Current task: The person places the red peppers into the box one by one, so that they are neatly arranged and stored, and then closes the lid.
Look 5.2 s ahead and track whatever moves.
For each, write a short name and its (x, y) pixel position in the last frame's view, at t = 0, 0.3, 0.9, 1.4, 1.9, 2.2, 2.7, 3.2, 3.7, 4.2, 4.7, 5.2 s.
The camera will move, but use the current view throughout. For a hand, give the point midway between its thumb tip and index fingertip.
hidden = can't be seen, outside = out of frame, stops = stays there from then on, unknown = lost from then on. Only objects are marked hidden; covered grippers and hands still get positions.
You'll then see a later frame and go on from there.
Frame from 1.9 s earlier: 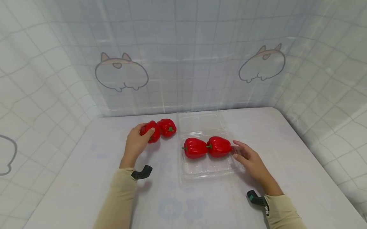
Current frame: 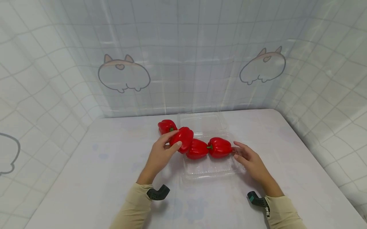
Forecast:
red bell pepper: (182, 140) (186, 142) (193, 148) (197, 155) (199, 160) stops
left hand: (175, 138) (178, 140) (185, 146) (189, 150) (191, 156) (192, 158) (192, 158) (194, 159) (197, 166) (196, 164) stops

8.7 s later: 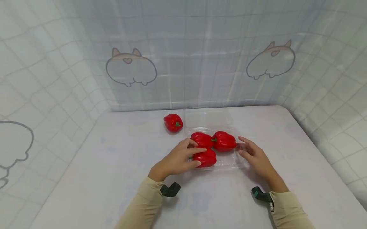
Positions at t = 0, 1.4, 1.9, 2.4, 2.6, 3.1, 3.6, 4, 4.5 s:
left hand: (198, 158) (182, 141) (162, 123) (159, 117) (159, 117) (161, 117) (165, 120) (164, 121) (160, 118)

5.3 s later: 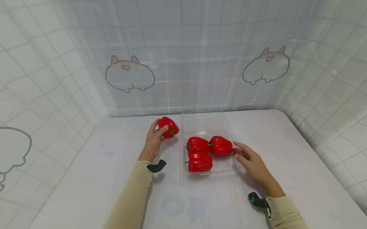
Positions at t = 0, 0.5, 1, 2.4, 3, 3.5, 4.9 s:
red bell pepper: (168, 127) (167, 129) (170, 130) (176, 131) (180, 131) (187, 127) (208, 137)
left hand: (157, 122) (158, 124) (161, 125) (165, 125) (169, 124) (177, 124) (202, 134)

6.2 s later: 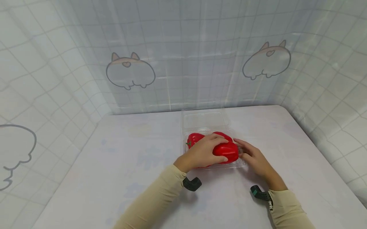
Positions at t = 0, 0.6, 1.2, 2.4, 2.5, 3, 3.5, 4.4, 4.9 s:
left hand: (223, 152) (222, 155) (221, 158) (220, 159) (219, 158) (210, 145) (195, 130) (172, 122) (177, 124)
right hand: (233, 147) (233, 148) (233, 149) (233, 149) (232, 149) (232, 148) (232, 148) (230, 150) (228, 154)

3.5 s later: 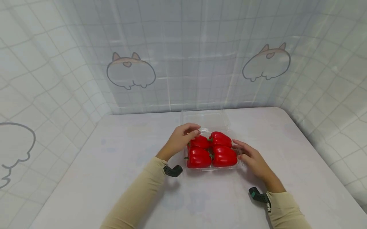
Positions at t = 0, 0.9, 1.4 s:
left hand: (195, 131) (172, 122) (177, 125)

